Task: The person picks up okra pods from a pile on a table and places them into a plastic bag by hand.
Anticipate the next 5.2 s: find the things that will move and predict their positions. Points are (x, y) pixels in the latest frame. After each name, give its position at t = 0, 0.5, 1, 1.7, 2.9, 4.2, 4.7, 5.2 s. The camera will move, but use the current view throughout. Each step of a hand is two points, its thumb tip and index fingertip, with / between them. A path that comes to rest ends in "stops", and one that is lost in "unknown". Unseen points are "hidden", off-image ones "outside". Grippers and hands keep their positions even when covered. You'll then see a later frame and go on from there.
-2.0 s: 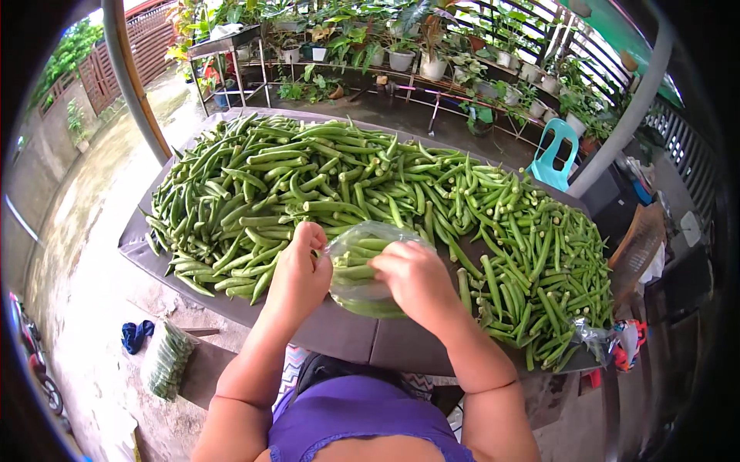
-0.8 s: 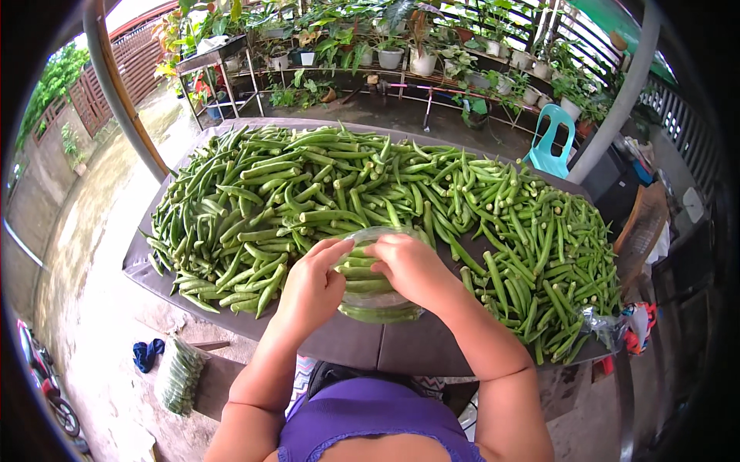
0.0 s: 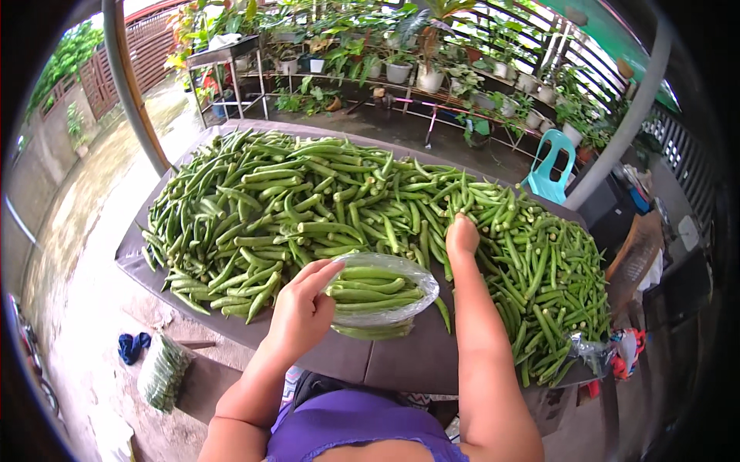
clear plastic bag of okra: (377, 295) (369, 295) (365, 296) stops
green okra pod: (459, 215) (366, 271) hidden hidden hidden hidden hidden hidden
thick green okra pod: hidden hidden hidden (428, 216) (378, 277) (378, 271) hidden hidden
left hand: (320, 296)/(337, 262) (323, 298)/(341, 263) (317, 304)/(333, 269) (313, 308)/(328, 274) (355, 256)/(350, 250) (371, 257)/(369, 254) (356, 266)/(350, 257) (331, 267)/(328, 257)
right hand: (456, 221)/(455, 223) (394, 282)/(383, 277) (381, 276)/(376, 267) (439, 230)/(436, 223) (384, 281)/(393, 257) (399, 277)/(396, 265) (402, 291)/(402, 279) (398, 291)/(391, 278)

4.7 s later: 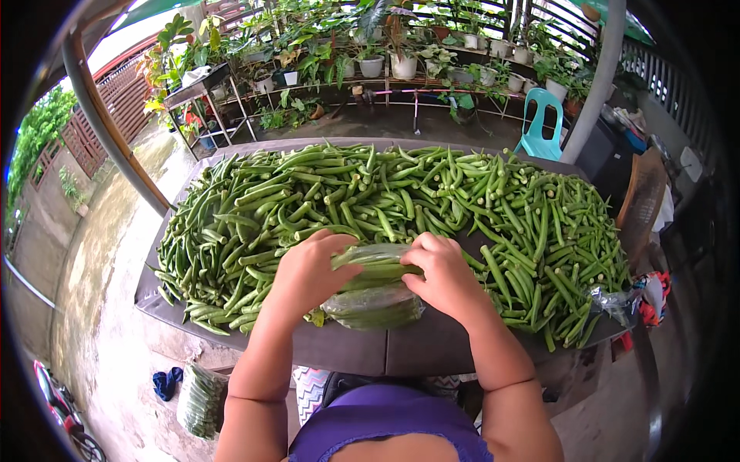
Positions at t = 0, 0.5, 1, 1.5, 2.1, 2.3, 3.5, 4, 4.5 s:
left hand: (354, 259)/(347, 252) (331, 265)/(327, 257) (339, 281)/(344, 259) (358, 260)/(353, 239) (359, 244)/(356, 239) (358, 244)/(356, 239) (366, 244)/(359, 243) (371, 247)/(366, 245) (366, 247)/(361, 237)
right hand: (406, 277)/(403, 264) (403, 277)/(393, 265) (479, 199)/(476, 197) (477, 208)/(478, 207) (392, 261)/(386, 256) (379, 262)/(376, 258) (404, 247)/(408, 242) (403, 253)/(394, 251) (380, 257)/(381, 253)

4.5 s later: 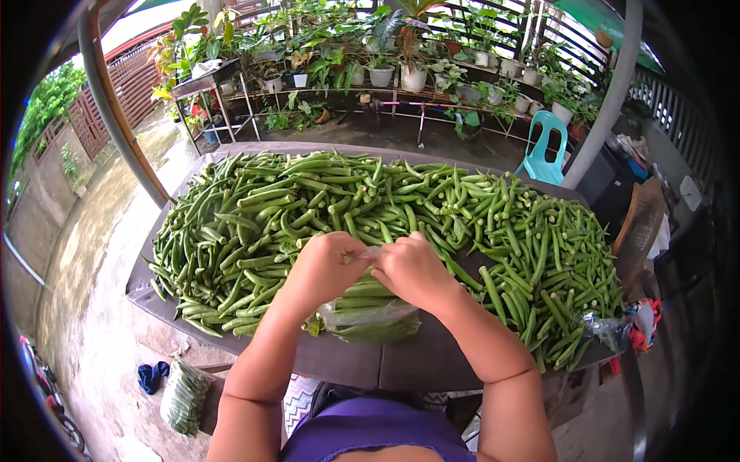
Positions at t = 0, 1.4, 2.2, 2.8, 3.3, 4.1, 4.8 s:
thick green okra pod: hidden hidden hidden (492, 289) (493, 248) hidden hidden
left hand: (369, 261)/(365, 250) (356, 279)/(365, 264) (356, 284)/(360, 276) (358, 284)/(357, 254) (360, 328)/(359, 316) (354, 312)/(353, 307) (352, 306)/(351, 299)
right hand: (381, 271)/(382, 267) (454, 277)/(445, 270) (381, 295)/(369, 293) (496, 259)/(496, 256) (496, 251)/(494, 235) (375, 308)/(361, 300) (369, 314)/(361, 305)

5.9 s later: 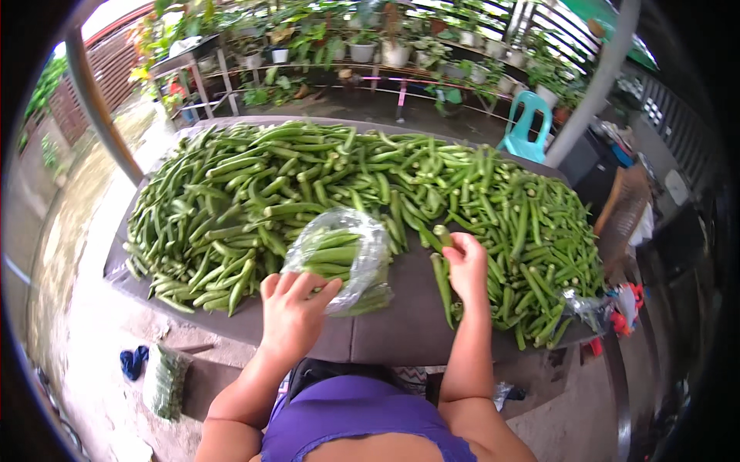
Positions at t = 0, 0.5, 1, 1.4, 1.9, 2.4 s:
green okra pod: (444, 237) (426, 236) hidden hidden hidden hidden
green okra pod: hidden hidden (490, 249) (333, 266) (329, 266) hidden
left hand: (315, 306)/(336, 284) (312, 307)/(331, 285) (318, 312)/(329, 296) (318, 317)/(332, 306) (327, 302)/(283, 258) (322, 282)/(283, 236)
right hand: (439, 249)/(442, 239) (429, 257)/(438, 246) (487, 250)/(491, 244) (344, 268)/(342, 256) (358, 265)/(356, 256) (407, 253)/(405, 240)

